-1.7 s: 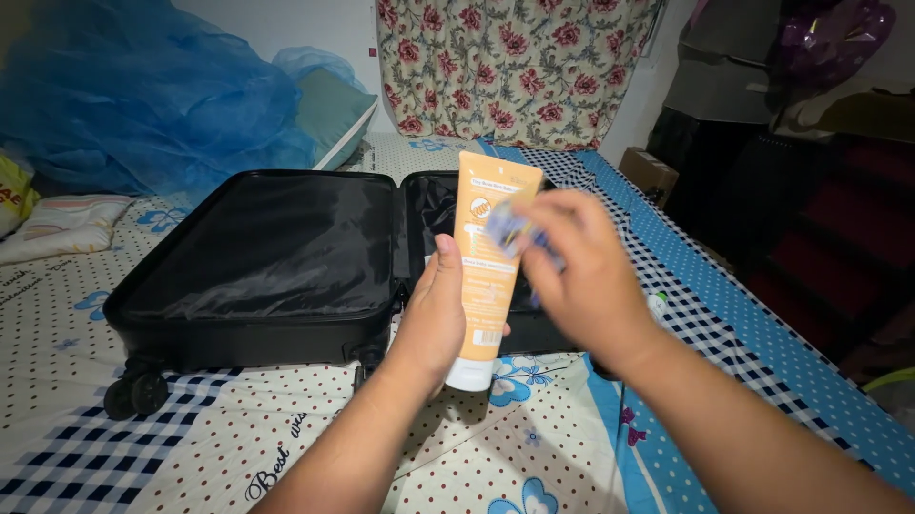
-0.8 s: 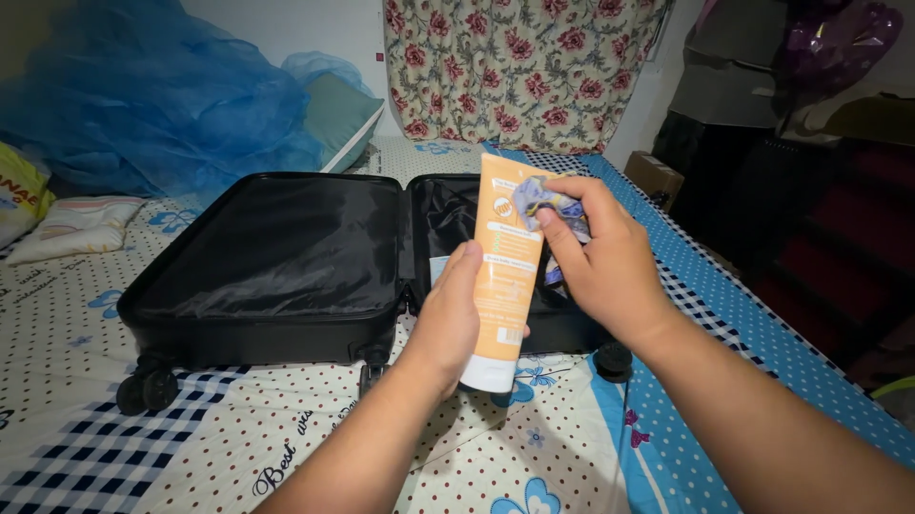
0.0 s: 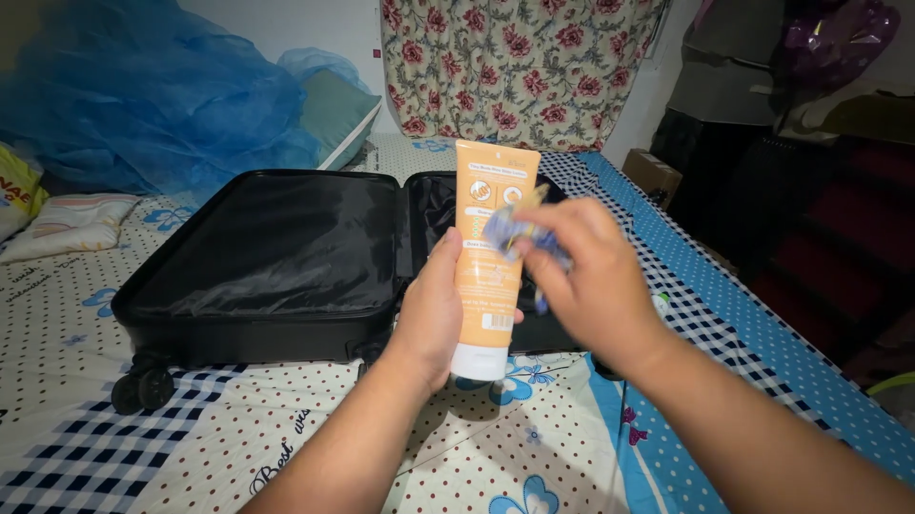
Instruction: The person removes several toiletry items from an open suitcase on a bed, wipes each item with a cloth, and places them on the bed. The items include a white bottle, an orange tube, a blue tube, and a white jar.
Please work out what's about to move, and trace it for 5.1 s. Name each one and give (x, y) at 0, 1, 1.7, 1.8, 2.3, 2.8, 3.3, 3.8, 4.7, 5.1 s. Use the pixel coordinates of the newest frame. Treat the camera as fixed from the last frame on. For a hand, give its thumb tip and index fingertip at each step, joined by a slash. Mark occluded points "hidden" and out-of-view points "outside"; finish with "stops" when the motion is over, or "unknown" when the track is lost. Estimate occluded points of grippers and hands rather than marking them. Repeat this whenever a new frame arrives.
orange lotion tube: (489, 261) (493, 264) (492, 264) (471, 251) (453, 241) (456, 203) (451, 200) (445, 198) (477, 230) (507, 262)
blue and yellow patterned cloth: (518, 231) (500, 253) (524, 221) (502, 259) (478, 281) (467, 273) (506, 252) (511, 267) (485, 278) (520, 205)
left hand: (451, 232)/(498, 240) (458, 242)/(495, 249) (451, 239)/(494, 244) (428, 231)/(480, 236) (412, 227)/(465, 224) (420, 203)/(462, 198) (405, 192)/(465, 189) (399, 198)/(469, 190) (444, 223)/(466, 205) (476, 240)/(502, 228)
right hand: (522, 254)/(519, 217) (519, 272)/(502, 236) (523, 242)/(520, 211) (511, 283)/(508, 246) (490, 304)/(480, 270) (473, 303)/(464, 263) (503, 261)/(509, 238) (502, 270)/(507, 251) (492, 300)/(492, 266) (524, 219)/(529, 192)

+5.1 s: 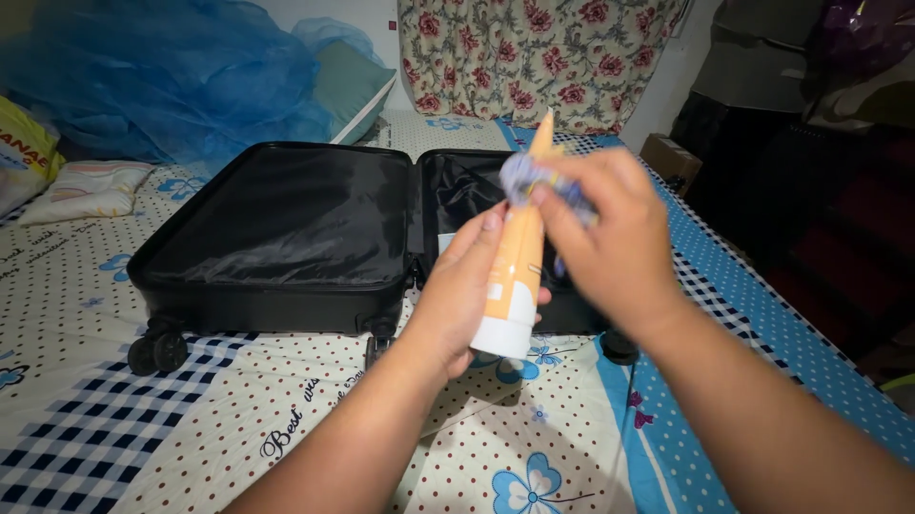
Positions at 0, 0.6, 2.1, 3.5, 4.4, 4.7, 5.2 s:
orange lotion tube: (520, 243) (494, 215) (523, 288) (513, 255) (521, 279) (524, 277) (531, 242)
blue and yellow patterned cloth: (538, 183) (495, 264) (516, 191) (556, 195) (563, 186) (574, 185) (583, 206)
left hand: (489, 218)/(516, 208) (459, 196)/(492, 199) (493, 238)/(535, 242) (467, 215)/(522, 224) (484, 238)/(528, 247) (485, 238)/(526, 250) (506, 259)/(517, 264)
right hand: (541, 197)/(547, 169) (502, 289)/(498, 253) (524, 211)/(523, 179) (550, 209)/(558, 172) (539, 196)/(542, 184) (554, 188)/(558, 173) (570, 191)/(554, 188)

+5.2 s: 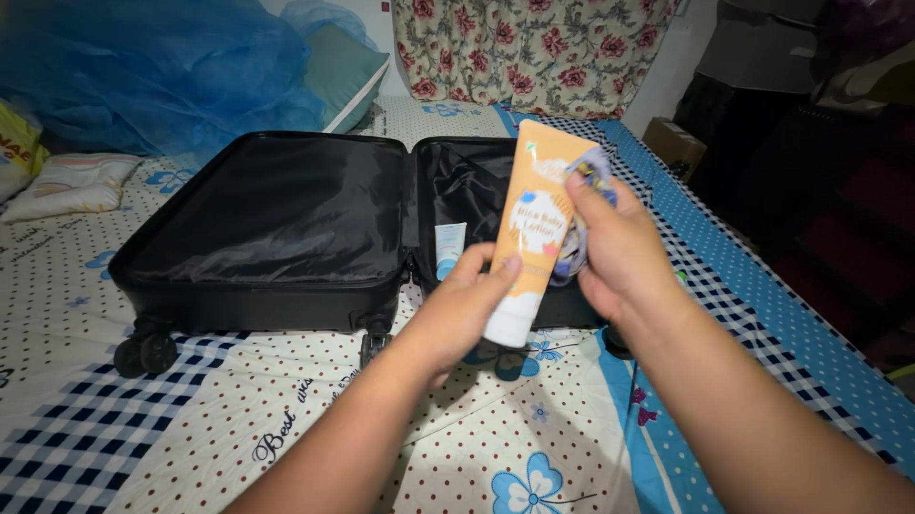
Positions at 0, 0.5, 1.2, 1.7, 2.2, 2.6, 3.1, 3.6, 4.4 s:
orange lotion tube: (535, 231) (488, 200) (482, 188) (497, 185) (488, 162) (447, 133) (446, 119) (451, 128) (459, 121)
blue and yellow patterned cloth: (589, 193) (594, 186) (570, 186) (511, 193) (513, 192) (491, 224) (528, 218) (518, 221) (499, 238)
left hand: (508, 250)/(520, 255) (466, 218)/(490, 227) (458, 208)/(486, 213) (471, 209)/(497, 212) (451, 193)/(483, 186) (410, 160)/(478, 152) (409, 157)/(463, 145) (417, 159)/(469, 156) (439, 165)/(477, 155)
right hand: (576, 177)/(558, 174) (598, 146)/(587, 123) (574, 196)/(567, 175) (533, 206)/(515, 157) (524, 217)/(515, 172) (495, 249)/(484, 208) (518, 212)/(519, 193) (500, 229)/(508, 202) (495, 233)/(498, 201)

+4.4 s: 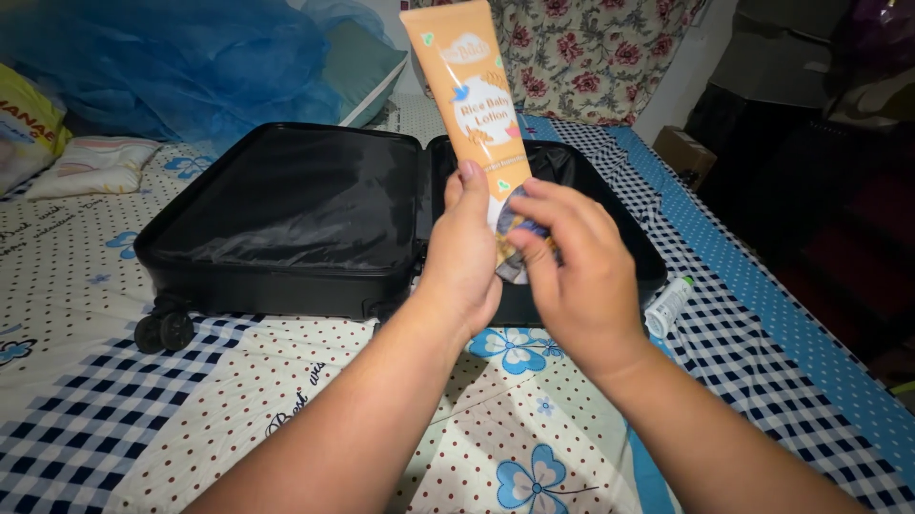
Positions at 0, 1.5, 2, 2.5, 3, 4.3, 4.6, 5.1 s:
orange lotion tube: (483, 120) (516, 184) (512, 208) (487, 200) (503, 200) (664, 183) (738, 200) (787, 321)
blue and yellow patterned cloth: (520, 236) (530, 198) (546, 229) (499, 273) (508, 274) (684, 218) (759, 248) (790, 366)
white bottle with green cap: (668, 306) (668, 306) (668, 306) (668, 306) (668, 306) (668, 306) (668, 306) (728, 276)
left hand: (462, 162)/(498, 154) (493, 211)/(531, 205) (479, 223)/(507, 219) (454, 197)/(487, 205) (467, 205)/(504, 213) (660, 180)/(655, 186) (711, 198)/(722, 201) (678, 345)/(677, 299)
right hand: (517, 230)/(521, 199) (519, 207)/(531, 158) (540, 232)/(545, 205) (515, 289)/(498, 253) (526, 280)/(515, 249) (689, 220)/(683, 201) (730, 246)/(742, 228) (801, 333)/(791, 332)

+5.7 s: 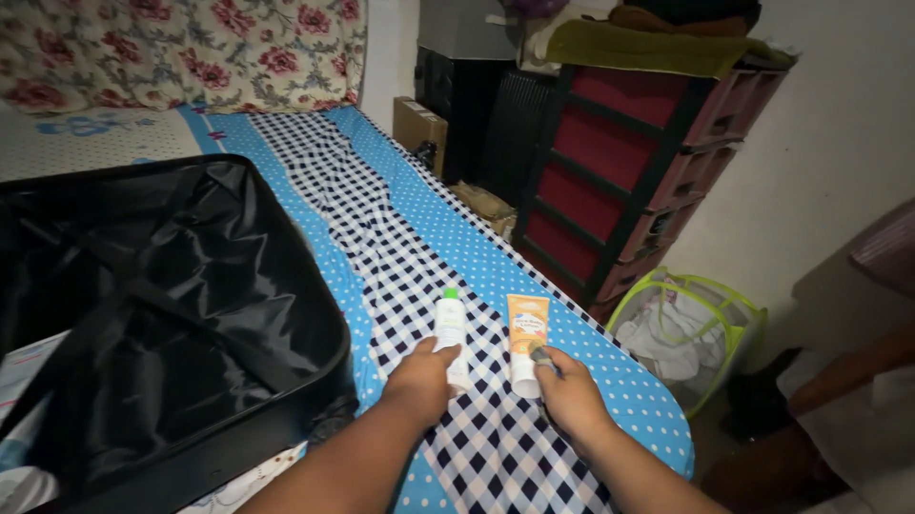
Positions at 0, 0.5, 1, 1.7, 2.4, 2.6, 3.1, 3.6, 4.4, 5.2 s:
orange lotion tube: (528, 343) (524, 334) (502, 344) stops
blue and yellow patterned cloth: (545, 364) (546, 366) (373, 319) (61, 414) (99, 377) (147, 348) (138, 353) (131, 357) outside hidden
white bottle with green cap: (450, 337) (494, 335) (457, 354) stops
blue and white lotion tube: (23, 385) (23, 385) (23, 385) (23, 385) outside outside outside outside outside hidden
left hand: (450, 394)/(457, 348) (493, 398)/(501, 344) (313, 340)/(310, 298) outside (4, 475)/outside (15, 469)/outside (39, 442)/(47, 418) outside outside unknown
right hand: (535, 367)/(539, 351) (530, 369)/(544, 348) (374, 334)/(370, 297) (82, 425)/(52, 397) (112, 396)/(108, 362) (144, 372)/(153, 338) (145, 380)/(151, 339) (138, 383)/(143, 343) outside unknown

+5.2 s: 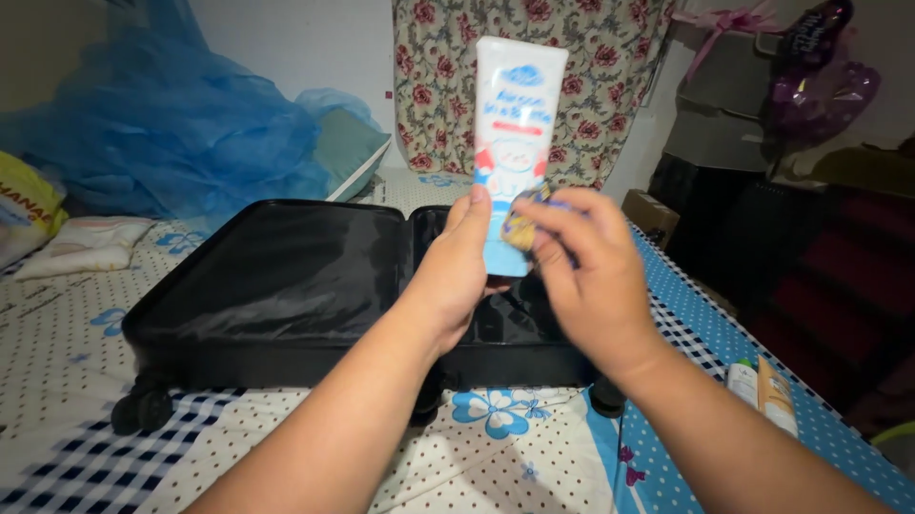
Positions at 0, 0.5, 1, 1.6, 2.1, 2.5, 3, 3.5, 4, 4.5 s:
blue and yellow patterned cloth: (526, 220) (549, 221) (546, 218) (564, 232) (558, 244) (558, 254) (556, 256) (557, 258) (531, 257) (530, 262)
blue and white lotion tube: (512, 157) (483, 133) (497, 138) (513, 153) (510, 162) (510, 174) (511, 174) (508, 185) (493, 179) (511, 172)
left hand: (472, 189)/(508, 197) (456, 170)/(498, 179) (466, 170)/(504, 183) (476, 184)/(515, 198) (474, 191)/(514, 200) (478, 197)/(515, 210) (477, 200)/(514, 212) (476, 205)/(518, 226) (466, 201)/(503, 219) (487, 201)/(515, 218)
right hand: (532, 242)/(523, 211) (544, 240)/(549, 213) (547, 239)/(550, 216) (545, 227)/(552, 215) (539, 238)/(548, 228) (543, 243)/(549, 228) (540, 245)/(551, 231) (541, 247)/(549, 233) (524, 268)/(532, 254) (526, 278)/(530, 259)

